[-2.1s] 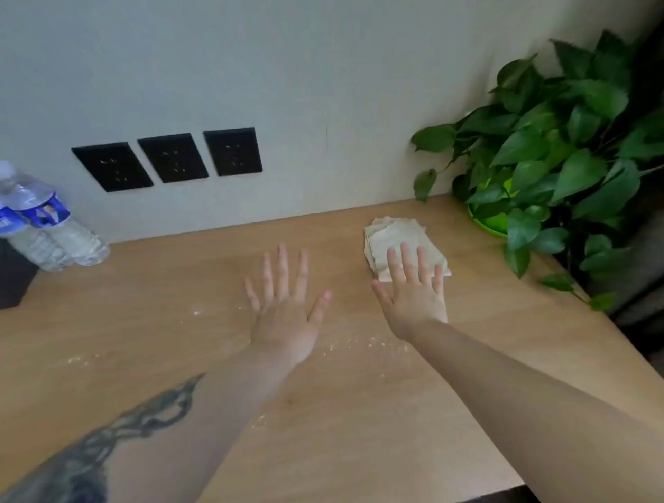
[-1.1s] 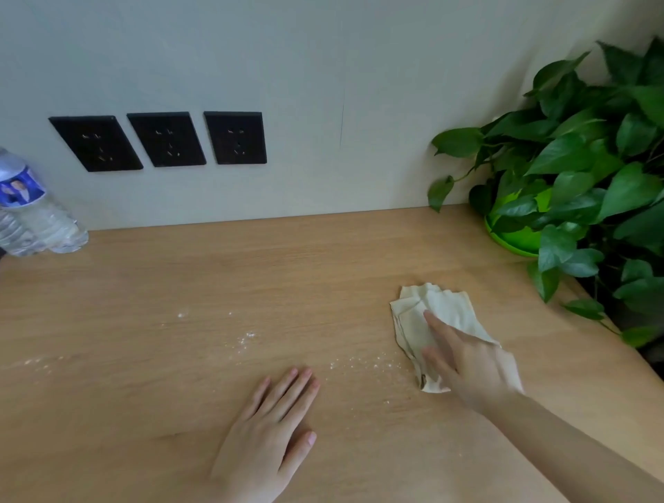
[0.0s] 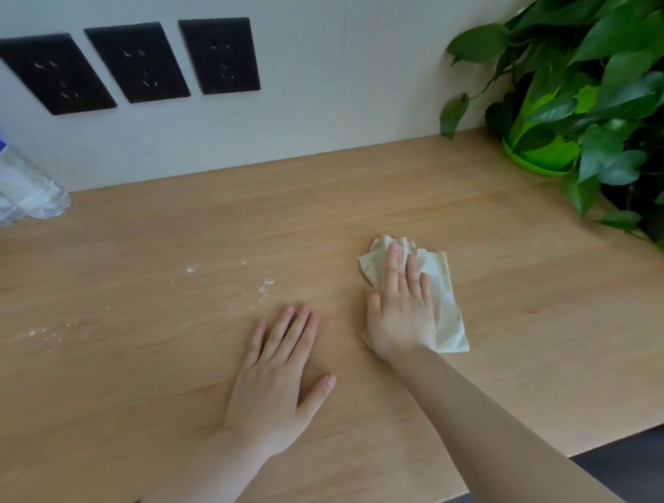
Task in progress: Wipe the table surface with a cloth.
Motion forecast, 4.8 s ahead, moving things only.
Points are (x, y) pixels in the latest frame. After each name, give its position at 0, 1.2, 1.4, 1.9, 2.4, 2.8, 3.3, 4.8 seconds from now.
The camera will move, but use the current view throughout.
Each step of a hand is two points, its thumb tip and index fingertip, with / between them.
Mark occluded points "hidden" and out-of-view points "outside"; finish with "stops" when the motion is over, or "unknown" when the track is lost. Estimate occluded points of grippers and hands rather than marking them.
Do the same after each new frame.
cream cleaning cloth: (417, 294) (339, 356) (340, 297) (259, 297) (307, 349) (265, 351) (191, 279) (191, 375)
left hand: (332, 370)/(314, 314) (250, 364)/(235, 312) (237, 365)/(221, 311) (207, 368)/(190, 314) (203, 367)/(183, 313) (183, 377)/(169, 324) (145, 371)/(126, 323) (36, 481)/(54, 413)
right hand: (379, 289)/(399, 246) (302, 367)/(304, 315) (312, 289)/(322, 250) (231, 300)/(216, 267) (275, 384)/(285, 329) (232, 363)/(247, 315) (171, 296)/(157, 263) (149, 365)/(191, 327)

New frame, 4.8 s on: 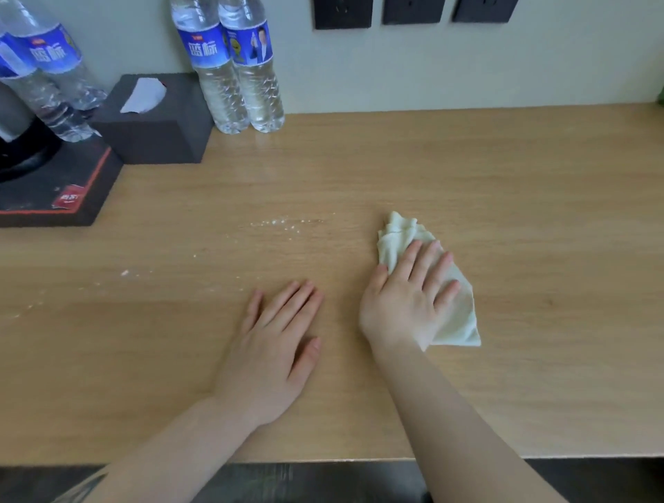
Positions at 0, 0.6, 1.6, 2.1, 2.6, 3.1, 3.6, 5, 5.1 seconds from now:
cream cleaning cloth: (427, 282) (315, 243) (280, 221) (262, 327) (237, 279) (133, 264) (138, 338) (64, 290) (20, 294)
left hand: (321, 333)/(321, 285) (262, 332)/(260, 288) (180, 340)/(185, 293) (160, 353)/(163, 301) (99, 364)/(105, 314) (71, 391)/(79, 340) outside outside outside
right hand: (389, 265)/(425, 240) (301, 258)/(278, 231) (237, 217)/(251, 188) (222, 357)/(213, 310) (198, 275)/(218, 234) (89, 281)/(81, 252) (103, 355)/(121, 299) (13, 304)/(23, 266) outside

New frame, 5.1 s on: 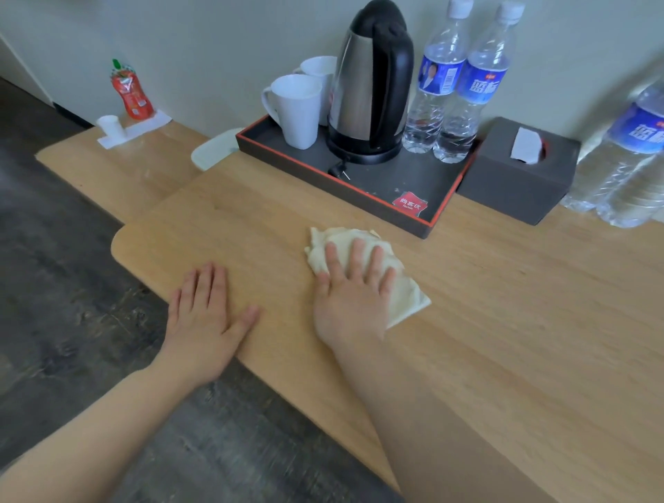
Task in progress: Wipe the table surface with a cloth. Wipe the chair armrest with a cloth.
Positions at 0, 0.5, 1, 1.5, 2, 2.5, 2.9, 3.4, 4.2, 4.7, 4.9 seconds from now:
cream cleaning cloth: (364, 274) (355, 352) (637, 394) outside outside outside hidden hidden hidden hidden hidden
left hand: (260, 303)/(218, 258) (256, 305)/(231, 270) (472, 345)/(445, 288) outside/(659, 387) outside outside unknown
right hand: (326, 268)/(335, 239) (322, 387)/(318, 341) (574, 385)/(594, 340) outside outside outside unknown

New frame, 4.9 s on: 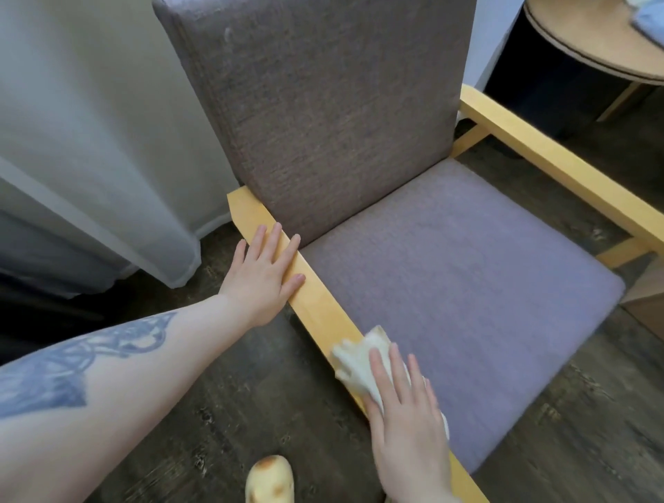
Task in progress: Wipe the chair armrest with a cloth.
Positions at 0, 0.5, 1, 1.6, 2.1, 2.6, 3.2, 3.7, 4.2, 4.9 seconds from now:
cream cleaning cloth: (380, 375) (340, 361) (334, 322) (417, 455) (316, 319) (390, 432) (290, 283) (378, 410) (295, 277) (289, 282)
left hand: (302, 272)/(296, 233) (283, 250)/(271, 214) (289, 252)/(271, 213) (323, 270)/(277, 217) (310, 267)/(279, 218) (271, 247)/(251, 211) (263, 233)/(256, 215) (308, 259)/(264, 226) (261, 237)/(262, 220) (267, 249)/(262, 221)
right hand: (365, 390)/(370, 351) (350, 391)/(332, 353) (324, 340)/(328, 298) (403, 450)/(402, 432) (318, 345)/(308, 306) (384, 441)/(382, 410) (289, 306)/(284, 269) (378, 428)/(369, 397) (267, 292)/(261, 261) (280, 292)/(277, 260)

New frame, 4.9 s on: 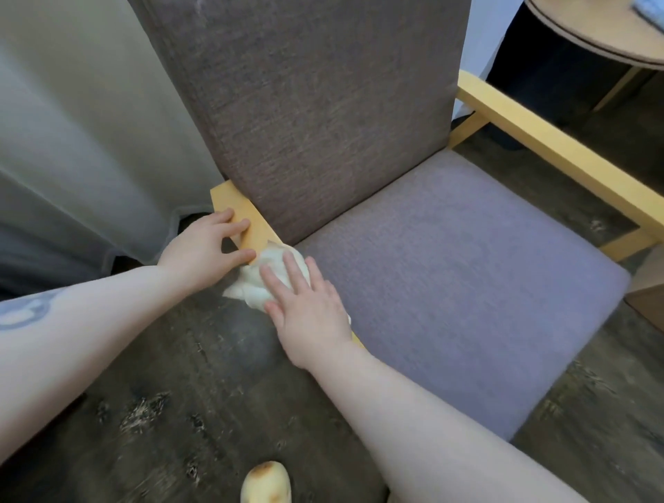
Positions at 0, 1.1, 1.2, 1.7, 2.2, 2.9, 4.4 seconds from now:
cream cleaning cloth: (278, 282) (272, 275) (270, 264) (377, 423) (326, 346) outside (500, 106)
left hand: (253, 247)/(248, 216) (254, 246)/(238, 206) (246, 241)/(239, 206) (326, 279)/(283, 228) (328, 280)/(299, 240) (554, 279)/(522, 231) (529, 257)/(499, 199)
right hand: (268, 294)/(264, 258) (271, 291)/(265, 257) (256, 277)/(251, 242) (362, 450)/(353, 416) (310, 397)/(305, 353) outside (507, 113)/(495, 98)

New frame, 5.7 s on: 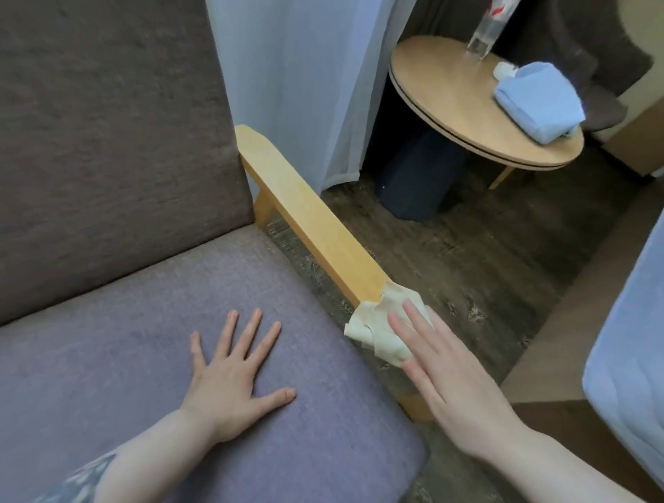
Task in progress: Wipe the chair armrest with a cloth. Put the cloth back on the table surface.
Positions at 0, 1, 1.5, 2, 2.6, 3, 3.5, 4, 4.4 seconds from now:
cream cleaning cloth: (389, 324) (408, 347) (289, 197) (402, 337) (291, 203) (392, 325) hidden hidden hidden
left hand: (294, 387)/(276, 318) (291, 379)/(276, 318) (291, 384)/(277, 323) (291, 386)/(275, 323) (292, 385)/(277, 324) (277, 365)/(263, 307) unknown
right hand: (401, 359)/(386, 315) (420, 381)/(408, 335) (291, 212)/(289, 182) (412, 380)/(398, 336) (300, 224)/(291, 198) (400, 367)/(396, 321) unknown

